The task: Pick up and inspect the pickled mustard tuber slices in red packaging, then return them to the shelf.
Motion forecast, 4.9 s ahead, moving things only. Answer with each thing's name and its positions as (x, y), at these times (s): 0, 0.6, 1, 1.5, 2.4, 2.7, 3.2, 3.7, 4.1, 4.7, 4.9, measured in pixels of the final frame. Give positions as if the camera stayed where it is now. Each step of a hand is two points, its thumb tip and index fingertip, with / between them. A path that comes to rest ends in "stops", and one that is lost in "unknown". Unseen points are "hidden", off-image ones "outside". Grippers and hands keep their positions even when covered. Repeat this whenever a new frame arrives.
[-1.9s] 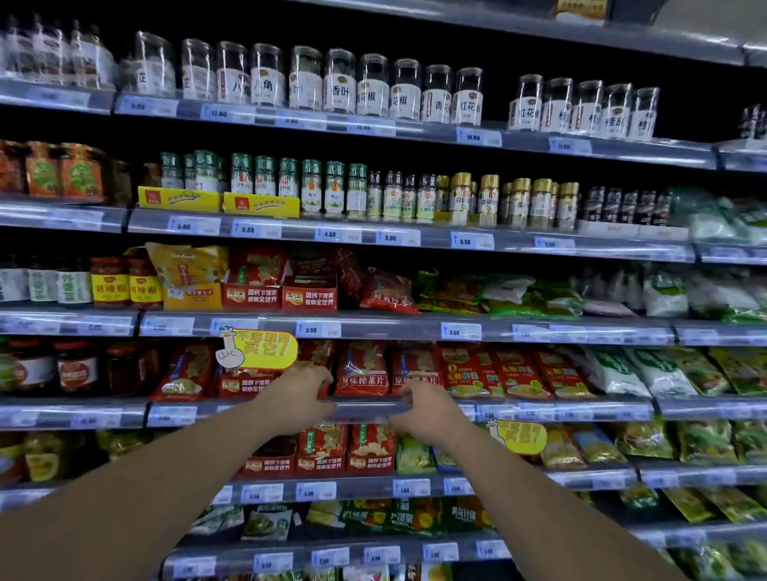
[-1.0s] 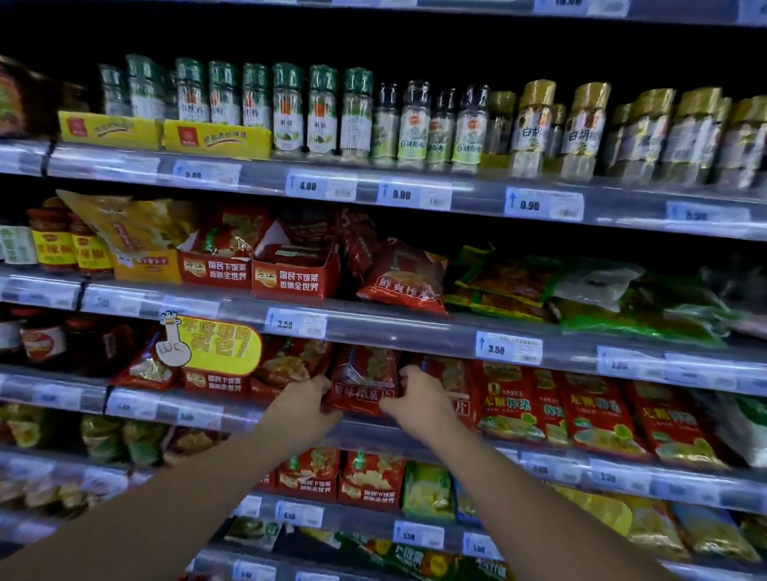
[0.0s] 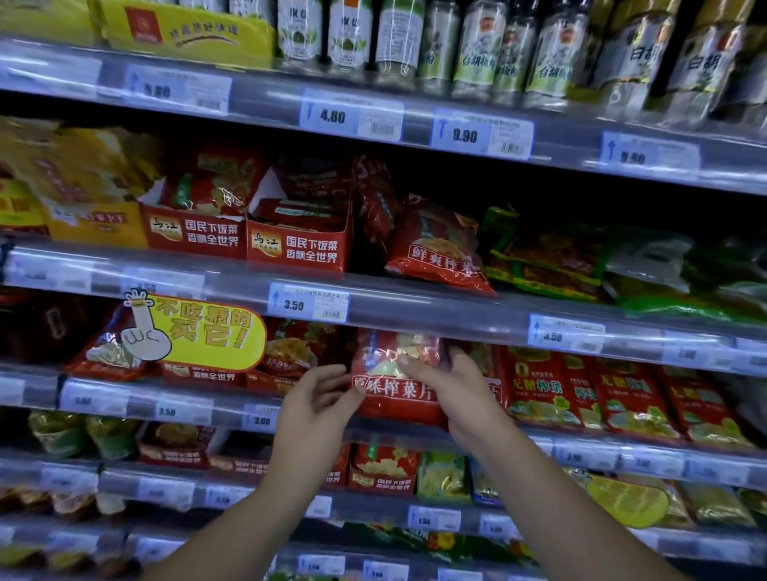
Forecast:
red bag of pickled mustard slices: (399, 375) (462, 512) (463, 559) outside (420, 443) (392, 410) (378, 366) stops
red bag of pickled mustard slices: (483, 369) (483, 369) (483, 369) (483, 369) (483, 369) (483, 369) (483, 369) (483, 369) (476, 378) (493, 373) (524, 388)
left hand: (362, 387)/(350, 368) (437, 511)/(443, 506) (443, 449)/(439, 441) (429, 455)/(435, 478) (394, 451)/(384, 448) (365, 422)/(362, 402) (368, 409)/(379, 367) (382, 413)/(386, 387) (456, 403)/(436, 364) (461, 388)/(440, 361) (513, 375)/(444, 358)
right hand: (390, 357)/(419, 339) (488, 503)/(477, 459) (487, 575)/(472, 516) outside/(502, 538) (433, 440)/(426, 428) (403, 422)/(410, 397) (392, 359)/(427, 337) (455, 370)/(451, 354) (488, 388)/(502, 401) (488, 365)/(502, 347) (528, 396)/(529, 369)

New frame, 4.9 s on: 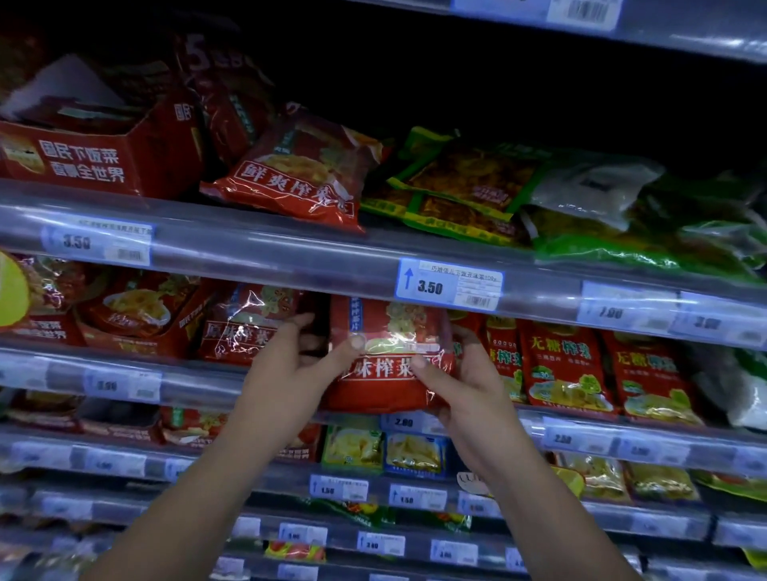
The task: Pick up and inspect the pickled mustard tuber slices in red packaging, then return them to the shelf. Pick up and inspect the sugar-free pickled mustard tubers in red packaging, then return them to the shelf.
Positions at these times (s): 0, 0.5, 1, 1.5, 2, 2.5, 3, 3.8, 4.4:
red bag of pickled mustard slices: (388, 353) (455, 411) (465, 475) (482, 489) (445, 460) (411, 390) (355, 336) stops
red sugar-free pickled mustard packet: (470, 333) (470, 333) (470, 333) (470, 333) (470, 333) (470, 333) (470, 333) (441, 346) (489, 420)
left hand: (367, 336)/(320, 314) (420, 444)/(419, 396) (430, 398)/(427, 386) (425, 374)/(449, 400) (383, 355)/(403, 369) (381, 402)/(388, 386) (351, 375)/(349, 323) (378, 382)/(368, 345) (508, 441)/(492, 417)
right hand: (409, 362)/(424, 329) (474, 413)/(465, 386) (494, 481)/(486, 444) (535, 415)/(508, 421) (468, 508)/(459, 453) (425, 419)/(424, 392) (366, 334)/(392, 306) (456, 337)/(472, 326) (517, 433)/(506, 412)

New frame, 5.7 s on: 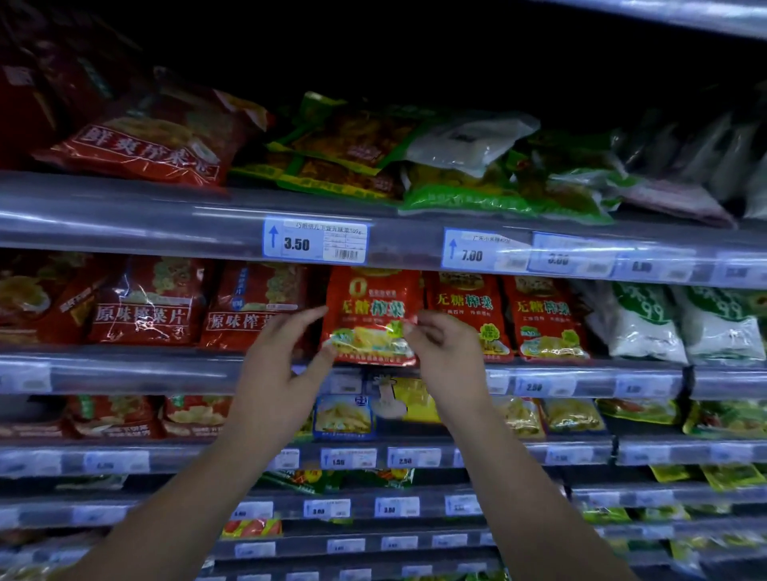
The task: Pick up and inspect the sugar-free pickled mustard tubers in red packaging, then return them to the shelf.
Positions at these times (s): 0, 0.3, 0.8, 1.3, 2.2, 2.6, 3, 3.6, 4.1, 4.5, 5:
red sugar-free pickled mustard packet: (372, 315) (353, 308) stops
red sugar-free pickled mustard packet: (470, 311) (470, 311) (470, 311) (484, 317) (538, 387) (547, 414) (558, 425) (473, 330) (452, 315) stops
left hand: (333, 342)/(331, 304) (358, 363)/(362, 325) (405, 355)/(407, 332) (466, 330)/(449, 316) (521, 385)/(529, 377) (516, 350)/(520, 353) (502, 348)/(519, 359) (464, 347)/(442, 292) (458, 382)/(456, 356) (554, 360)/(542, 317) (547, 325)/(540, 299)
right hand: (408, 325)/(400, 315) (388, 322)/(388, 300) (552, 322)/(537, 321) (503, 314)/(508, 302) (572, 376)/(553, 361) (573, 397)/(559, 374) (587, 403)/(560, 384) (497, 345)/(502, 306) (537, 335)/(537, 306) (551, 337)/(575, 309) (583, 336)/(569, 310)

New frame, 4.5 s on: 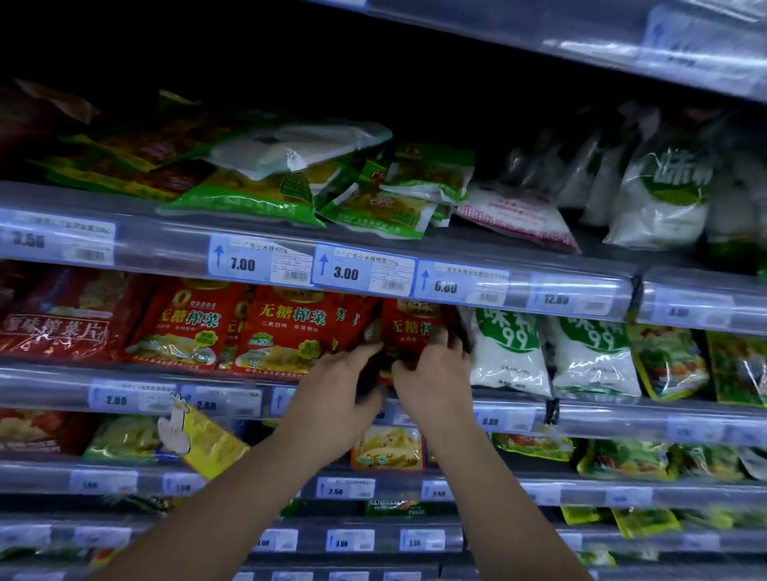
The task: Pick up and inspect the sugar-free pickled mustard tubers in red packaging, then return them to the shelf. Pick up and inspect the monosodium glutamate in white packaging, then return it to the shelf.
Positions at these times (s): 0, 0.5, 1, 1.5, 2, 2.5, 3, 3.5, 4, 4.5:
red sugar-free pickled mustard packet: (411, 335) (401, 336) (386, 367) (394, 517) (496, 542) (466, 435) (389, 339) (410, 341) stops
left hand: (384, 384)/(384, 337) (391, 346)/(390, 318) (363, 394)/(361, 376) (366, 492)/(378, 490) (423, 439)/(424, 471) (459, 436)/(448, 418) (385, 363)/(357, 298) (394, 373)/(377, 337) (523, 327)/(463, 322) (534, 356)/(515, 340)
right hand: (397, 359)/(436, 331) (430, 360)/(424, 331) (428, 369)/(429, 364) (435, 521)/(419, 481) (533, 529)/(500, 493) (487, 438)/(475, 401) (419, 362)/(411, 336) (450, 360)/(441, 337) (548, 377)/(538, 356) (572, 371)/(570, 347)

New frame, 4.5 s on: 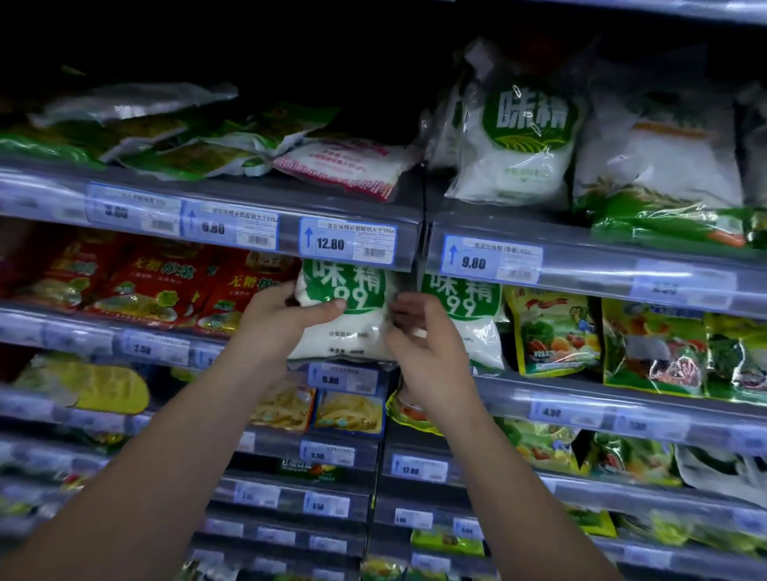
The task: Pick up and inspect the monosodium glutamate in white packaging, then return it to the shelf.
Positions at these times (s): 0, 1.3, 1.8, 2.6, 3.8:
white and green MSG bag: (344, 309) (307, 408) (287, 432) (312, 332) (325, 298)
left hand: (346, 308)/(339, 294) (299, 342)/(310, 336) (261, 312)/(283, 323) (319, 330)/(323, 320) (323, 323)/(306, 273)
right hand: (384, 326)/(393, 303) (343, 408)/(335, 384) (349, 402)/(327, 402) (347, 356)/(351, 339) (357, 321)/(370, 316)

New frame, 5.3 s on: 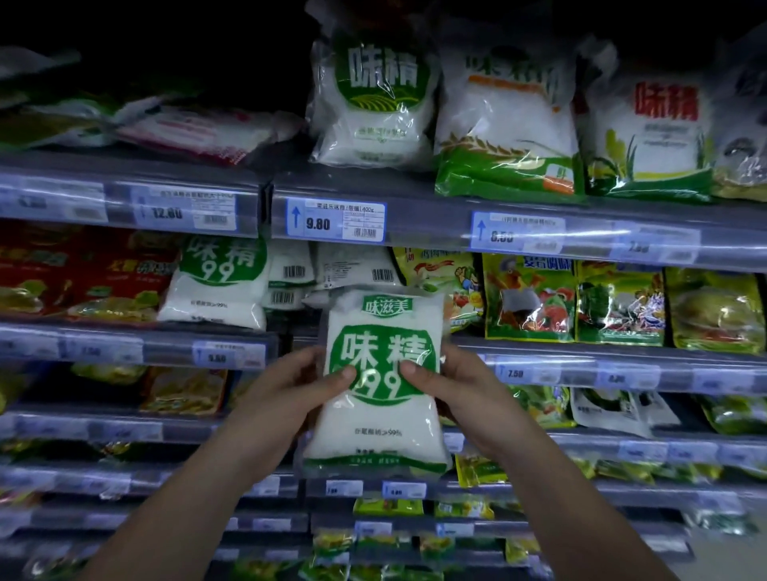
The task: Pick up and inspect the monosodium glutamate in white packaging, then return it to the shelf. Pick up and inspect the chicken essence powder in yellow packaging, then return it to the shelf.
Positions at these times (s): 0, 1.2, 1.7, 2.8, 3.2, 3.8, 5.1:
white and green MSG bag: (379, 381) (335, 360) (366, 378) (354, 286) (341, 283) stops
yellow chicken essence packet: (446, 285) (446, 285) (446, 285) (446, 285) (447, 293) (420, 297) (402, 408)
left hand: (353, 376)/(357, 353) (316, 306)/(319, 303) (271, 293)/(302, 302) (371, 311)/(361, 271) (470, 300)/(419, 280) (421, 299)/(383, 272) (364, 364)/(333, 365)
right hand: (406, 364)/(391, 350) (376, 371)/(373, 334) (396, 354)/(381, 352) (451, 316)/(449, 293) (521, 333)/(515, 304) (522, 337)/(517, 306) (440, 419)/(429, 389)

